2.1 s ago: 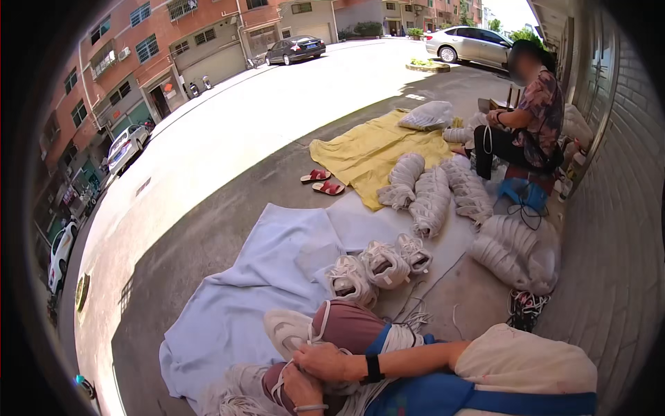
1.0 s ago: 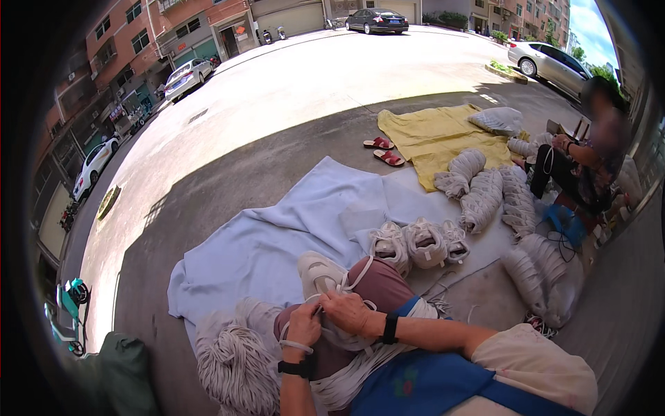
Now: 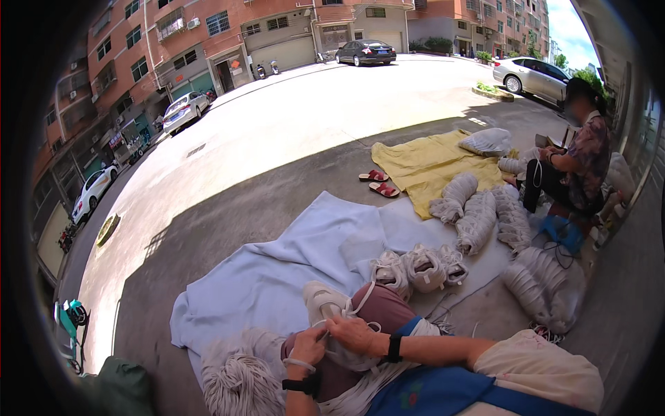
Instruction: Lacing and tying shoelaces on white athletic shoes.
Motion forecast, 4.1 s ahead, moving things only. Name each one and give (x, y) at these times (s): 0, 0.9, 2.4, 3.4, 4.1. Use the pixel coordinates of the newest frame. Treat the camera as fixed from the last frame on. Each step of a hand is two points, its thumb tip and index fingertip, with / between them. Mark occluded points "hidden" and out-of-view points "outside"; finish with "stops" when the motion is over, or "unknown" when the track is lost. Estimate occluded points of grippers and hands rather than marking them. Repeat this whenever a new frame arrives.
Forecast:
white athletic shoe: (328, 309) (331, 313) (341, 322) stops
flat white shoelace: (348, 313) (332, 323) (375, 346) (346, 338) (346, 348)
left hand: (326, 338)/(327, 329) (344, 344)/(329, 329) (454, 369)/(464, 376) (350, 344)/(352, 343) (342, 361)/(352, 370)
right hand: (336, 333)/(333, 327) (351, 335)/(354, 328) (364, 332)/(365, 353) (378, 344)/(387, 345) (507, 215)/(501, 225)

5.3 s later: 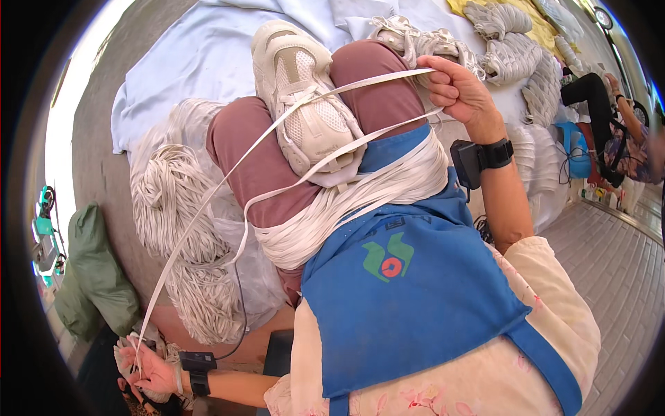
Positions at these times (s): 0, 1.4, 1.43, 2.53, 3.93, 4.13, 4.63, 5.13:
left hand: (133, 382)/(132, 375) (273, 100)/(268, 112) (275, 99)/(269, 114) (255, 146)/(251, 137) (264, 124)/(268, 121) (269, 117)/(272, 114) (267, 111)/(271, 114) (275, 106)/(273, 110)
right hand: (429, 60)/(417, 62) (336, 145)/(334, 138) (334, 142)/(334, 134) (392, 85)/(403, 86) (394, 152)/(391, 137) (388, 148)/(393, 142) (386, 145)/(385, 141) (380, 123)/(382, 121)

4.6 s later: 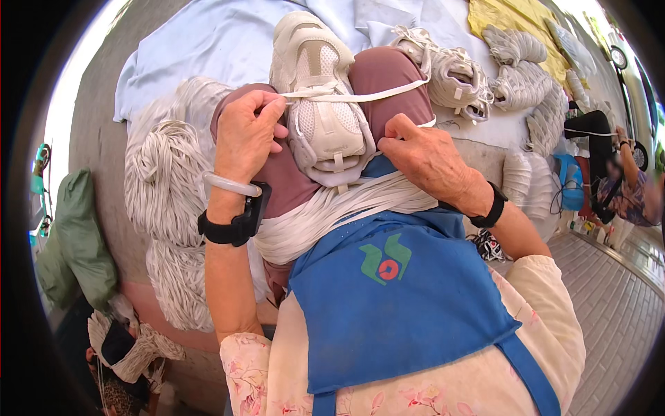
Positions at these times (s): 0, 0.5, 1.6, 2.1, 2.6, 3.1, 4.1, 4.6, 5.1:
white athletic shoe: (319, 96) (319, 96) (322, 93) (321, 91) (317, 74) (317, 72) (313, 56) (316, 62) (310, 65)
flat white shoelace: (320, 96) (321, 95) (318, 92) (315, 92) (311, 89) (320, 90) (344, 77) (313, 88) (311, 79)
left hand: (282, 100)/(284, 105) (291, 98)/(287, 101) (289, 123)/(291, 102) (289, 124)/(289, 103) (326, 107)/(316, 100) (333, 116)/(329, 99) (329, 103)/(318, 98) (323, 114)/(314, 106) (302, 115)/(293, 91)
right hand: (394, 153)/(393, 150) (392, 132)/(394, 130) (359, 89)/(367, 93) (358, 91)/(361, 90) (349, 95)/(354, 93) (363, 122)/(366, 98) (334, 119)/(336, 102) (340, 114)/(333, 102) (329, 107)/(326, 102)

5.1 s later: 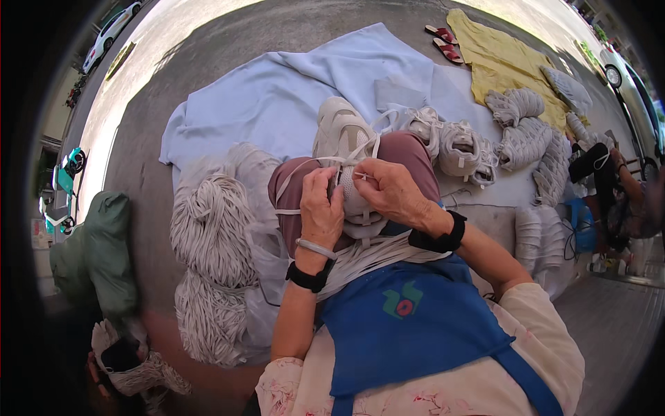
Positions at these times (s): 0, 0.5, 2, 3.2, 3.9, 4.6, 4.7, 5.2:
white athletic shoe: (346, 151) (345, 150) (357, 169) stops
flat white shoelace: (346, 161) (344, 162) (367, 197) (358, 188) (364, 220) (366, 204) stops
left hand: (339, 188)/(333, 169) (331, 186)/(332, 170) (412, 266)/(418, 271) (367, 223)/(377, 239) (385, 253)/(385, 272) (343, 172)/(341, 165) (341, 170)/(338, 166) (343, 169)/(343, 178)
right hand: (359, 182)/(357, 179) (346, 184)/(351, 180) (401, 199)/(385, 222) (372, 179)/(369, 166) (372, 215)/(383, 227) (370, 218)/(384, 225) (370, 218)/(383, 225) (375, 213)/(378, 221)

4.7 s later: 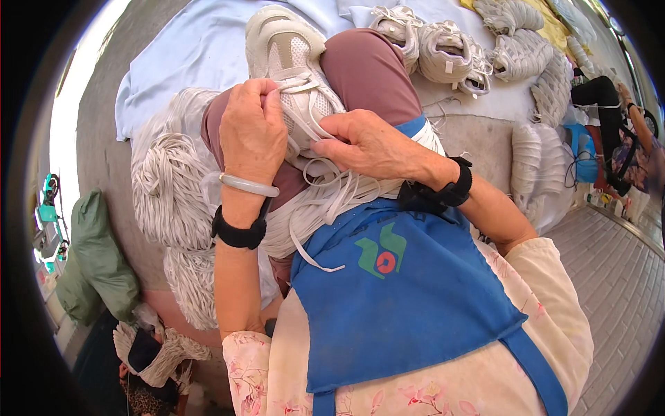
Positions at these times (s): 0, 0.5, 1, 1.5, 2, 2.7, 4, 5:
flat white shoelace: (315, 127) (310, 123) (305, 136) (330, 118) (294, 99) (301, 91) (301, 96) (297, 94)
left hand: (274, 89)/(271, 84) (279, 85)/(282, 97) (283, 109)/(292, 117) (341, 155)/(356, 174) (170, 215)/(181, 234) (134, 350)/(127, 338) (256, 118)/(259, 115) (267, 101)/(269, 101)
right hand: (321, 145)/(344, 151) (326, 138)/(334, 147) (320, 185)/(328, 176) (331, 141)/(325, 155) (379, 83)/(376, 103) (451, 32)/(447, 35) (393, 124)/(387, 118) (339, 77)/(332, 73)

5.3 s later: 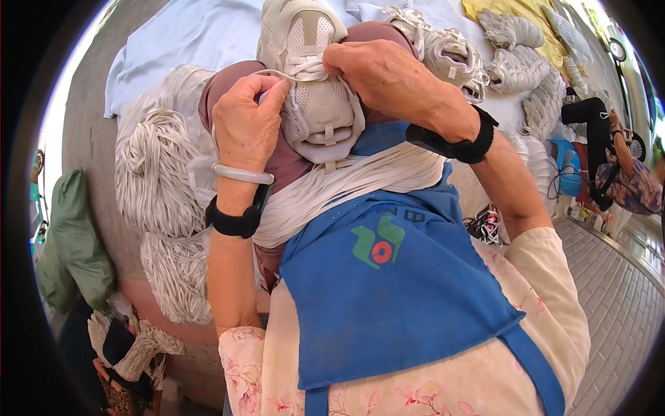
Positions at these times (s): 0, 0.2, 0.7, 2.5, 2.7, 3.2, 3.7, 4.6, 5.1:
white athletic shoe: (311, 79) (313, 77) (317, 76) (307, 68) (307, 68) (307, 68) (307, 68) (309, 71) (309, 65)
flat white shoelace: (306, 73) (311, 74) (314, 73) (303, 85) (308, 87) (334, 110) (319, 110) (322, 119) (339, 102)
left hand: (285, 83)/(278, 84) (293, 100)/(272, 81) (280, 97)/(278, 83) (278, 117)/(275, 111) (325, 104)/(347, 118) (456, 249)/(449, 238) (317, 115)/(345, 125) (283, 98)/(283, 89) (294, 95)/(287, 92)
right hand: (345, 71)/(343, 67) (350, 81)/(358, 64) (352, 92)/(356, 79) (343, 188)/(349, 192) (354, 308)/(346, 299) (358, 122)/(339, 140) (345, 243)/(343, 235) (329, 136)/(325, 152) (369, 118)/(359, 137)

